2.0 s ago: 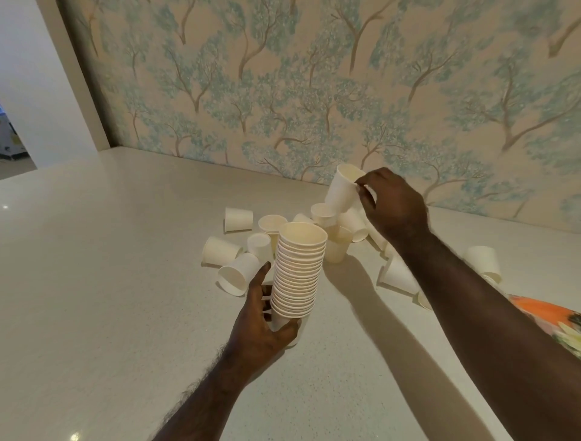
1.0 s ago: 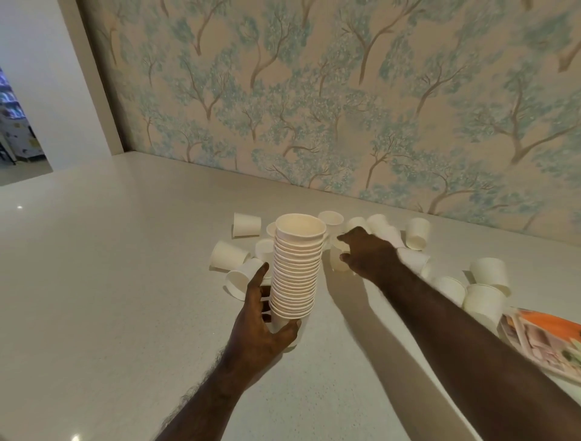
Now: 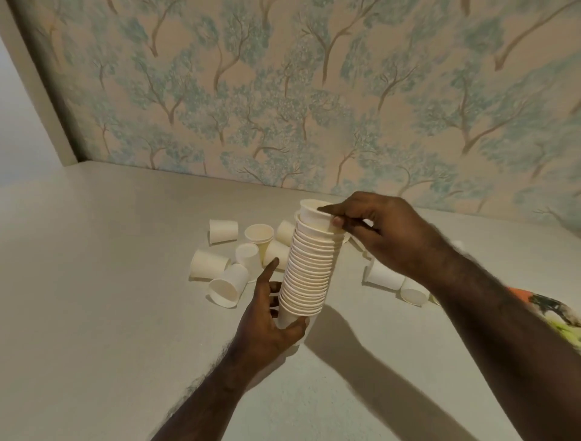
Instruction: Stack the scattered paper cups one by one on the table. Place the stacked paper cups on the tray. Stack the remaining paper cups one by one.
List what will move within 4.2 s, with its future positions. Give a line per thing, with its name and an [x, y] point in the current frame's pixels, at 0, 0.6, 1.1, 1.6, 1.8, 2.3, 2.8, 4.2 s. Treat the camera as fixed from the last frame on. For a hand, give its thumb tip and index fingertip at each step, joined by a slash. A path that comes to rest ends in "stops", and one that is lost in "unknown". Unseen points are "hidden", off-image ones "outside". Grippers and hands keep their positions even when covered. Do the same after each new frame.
tall stack of white paper cups: [308, 275] [352, 279] [475, 276] [507, 274] [504, 270] [503, 281] stops
white paper cup: [229, 285] [229, 285] [229, 285] [229, 285] [229, 285] [229, 285] [229, 285] [187, 231]
left hand: [314, 319]/[279, 260] [335, 291]/[313, 250] [494, 247]/[467, 225] [531, 253]/[527, 224] [527, 259]/[524, 222] [454, 264]/[450, 223] [190, 268]/[180, 236] [199, 241]/[180, 222]
right hand: [338, 218]/[322, 211] [383, 280]/[376, 228] [463, 309]/[491, 279] [478, 301]/[508, 286] [481, 298]/[513, 290] [520, 307]/[567, 275] [419, 265]/[444, 240] [232, 252]/[232, 240]

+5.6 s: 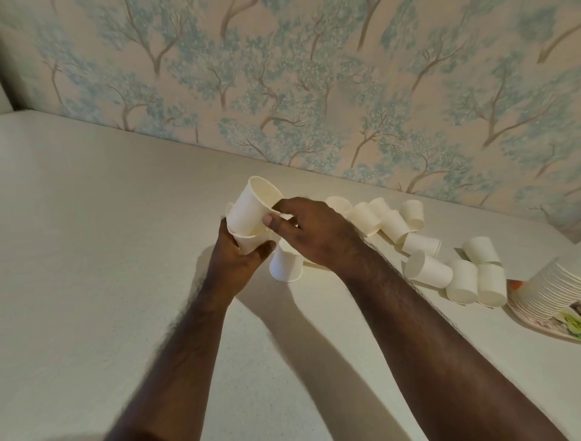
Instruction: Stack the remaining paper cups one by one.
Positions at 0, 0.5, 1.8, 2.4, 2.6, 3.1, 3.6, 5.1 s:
white paper cup: [253, 206] [242, 213] [265, 221] hidden hidden hidden hidden hidden
white paper cup: [249, 239] [242, 235] [264, 242] [268, 247] [267, 249] [253, 242] [248, 241] [229, 242]
white paper cup: [287, 262] [287, 262] [287, 196] [268, 205] [270, 208] [254, 215] [249, 214] hidden
white paper cup: [296, 231] [296, 231] [296, 231] [296, 231] [296, 231] [296, 231] [292, 234] [227, 213]
left hand: [274, 240]/[244, 210] [263, 239]/[232, 211] [282, 247]/[258, 217] [289, 249]/[265, 219] [287, 251]/[263, 221] [272, 245]/[242, 216] [267, 241]/[236, 213] [246, 244]/[218, 225]
right hand: [267, 213]/[268, 208] [292, 244]/[287, 207] [289, 206]/[309, 197] [300, 207]/[313, 174] [290, 221]/[291, 183] [306, 243]/[304, 219] [298, 253]/[300, 241] [256, 198]/[244, 191]

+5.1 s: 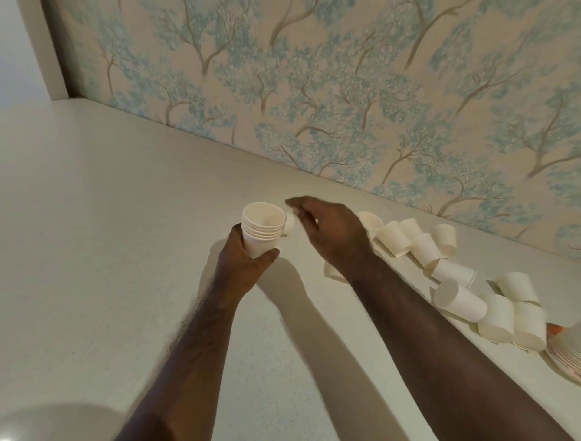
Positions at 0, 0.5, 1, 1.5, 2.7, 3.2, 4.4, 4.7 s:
white paper cup: [288, 224] [288, 224] [278, 164] [305, 220] hidden hidden hidden hidden
white paper cup: [261, 246] [239, 236] [262, 240] [296, 255] [300, 260] [301, 261] [291, 257] [290, 258]
white paper cup: [263, 217] [233, 201] [260, 208] hidden hidden hidden hidden hidden
white paper cup: [336, 270] [336, 270] [336, 270] [336, 270] [312, 222] [313, 222] hidden hidden
white paper cup: [350, 236] [350, 236] [350, 236] [350, 236] [350, 236] [343, 237] [303, 215] [303, 217]
left hand: [279, 251]/[253, 228] [257, 234]/[225, 212] [280, 241]/[256, 221] [314, 262]/[294, 235] [319, 266]/[298, 237] [319, 265]/[297, 239] [308, 260]/[286, 234] [307, 261]/[286, 235]
right hand: [298, 208]/[287, 199] [274, 234]/[265, 218] [311, 175]/[310, 164] [351, 243]/[349, 213] [356, 221]/[358, 200] [343, 253]/[340, 224] [364, 227]/[369, 203] [369, 245]/[369, 232]

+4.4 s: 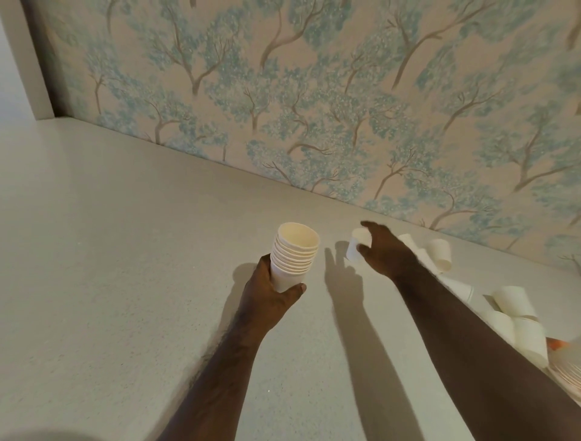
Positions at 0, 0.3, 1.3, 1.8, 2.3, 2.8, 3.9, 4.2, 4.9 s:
white paper cup: [287, 280] [286, 281] [316, 294] [372, 321] [417, 343] [404, 332] [410, 331] [411, 330] [416, 332]
white paper cup: [360, 245] [362, 246] [338, 249] [396, 274] hidden hidden hidden hidden hidden
white paper cup: [465, 321] [465, 321] [465, 321] [463, 297] [456, 295] [428, 284] hidden hidden hidden
white paper cup: [498, 326] [498, 326] hidden hidden hidden [464, 329] [433, 281] [434, 281] hidden
white paper cup: [531, 341] [531, 341] [531, 341] [531, 341] [531, 341] [531, 341] [531, 341] [495, 320] [533, 282]
left hand: [305, 283]/[281, 256] [304, 284]/[282, 257] [337, 303]/[318, 271] [396, 331]/[371, 294] [443, 346]/[411, 312] [427, 336]/[395, 306] [434, 338]/[403, 307] [434, 336]/[403, 305] [444, 338]/[406, 305]
right hand: [360, 245]/[364, 221] [366, 263]/[365, 249] [441, 275]/[441, 250] [460, 306]/[464, 299] [462, 312]/[448, 290] [456, 320]/[455, 300] [488, 284]/[485, 266] [476, 327]/[483, 299] [514, 271]/[514, 271]

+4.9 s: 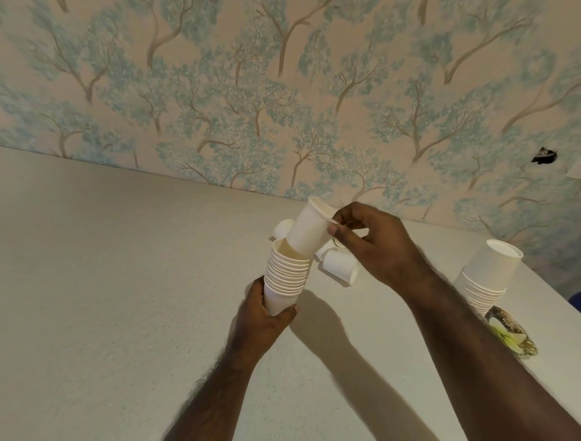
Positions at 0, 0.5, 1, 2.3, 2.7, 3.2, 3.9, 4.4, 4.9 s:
white paper cup: [280, 303] [278, 300] [277, 300] [269, 294] [268, 295] [263, 292] [261, 291] [262, 292] [265, 294]
white paper cup: [306, 225] [306, 225] [306, 225] [306, 225] [306, 225] [306, 225] [306, 225] [310, 213] [299, 246]
white paper cup: [321, 243] [321, 243] [321, 243] [321, 243] [321, 243] [321, 243] [321, 262] [317, 250] [324, 293]
white paper cup: [340, 266] [340, 266] [333, 226] [276, 235] [277, 236] hidden hidden hidden hidden
white paper cup: [310, 227] [286, 242] [286, 243] hidden hidden hidden hidden hidden hidden
white paper cup: [410, 266] [410, 266] [410, 266] [393, 272] [301, 192] [269, 227] [267, 226] [270, 226] [274, 228]
left hand: [301, 303]/[275, 278] [298, 303]/[272, 276] [298, 302]/[271, 276] [287, 292]/[261, 269] [289, 293]/[262, 267] [284, 287]/[254, 266] [282, 287]/[254, 268] [283, 289]/[258, 267] [284, 291]/[257, 269]
right hand: [330, 225]/[332, 225] [346, 264]/[366, 244] [351, 233]/[359, 212] [383, 253]/[393, 249] [320, 189]/[323, 187] [324, 210]/[325, 200] [307, 249]/[317, 249] [324, 233]/[331, 236] [315, 282]/[324, 281]

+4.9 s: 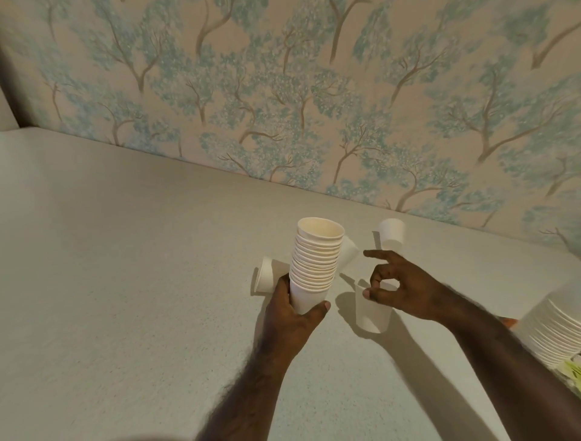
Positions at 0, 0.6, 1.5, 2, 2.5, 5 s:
white paper cup: [348, 252] [348, 252] [348, 252] [386, 203] hidden hidden
white paper cup: [374, 307] [369, 204] [314, 225] [314, 230] hidden hidden
white paper cup: [392, 234] [392, 234] [392, 234] [392, 234] [392, 234] [310, 234]
left hand: [329, 300]/[299, 273] [332, 305]/[306, 277] [325, 297]/[298, 272] [322, 296]/[284, 265] unknown
right hand: [364, 294]/[375, 294] [399, 199]/[397, 191] [386, 212]/[388, 196] [384, 216]/[398, 203] unknown

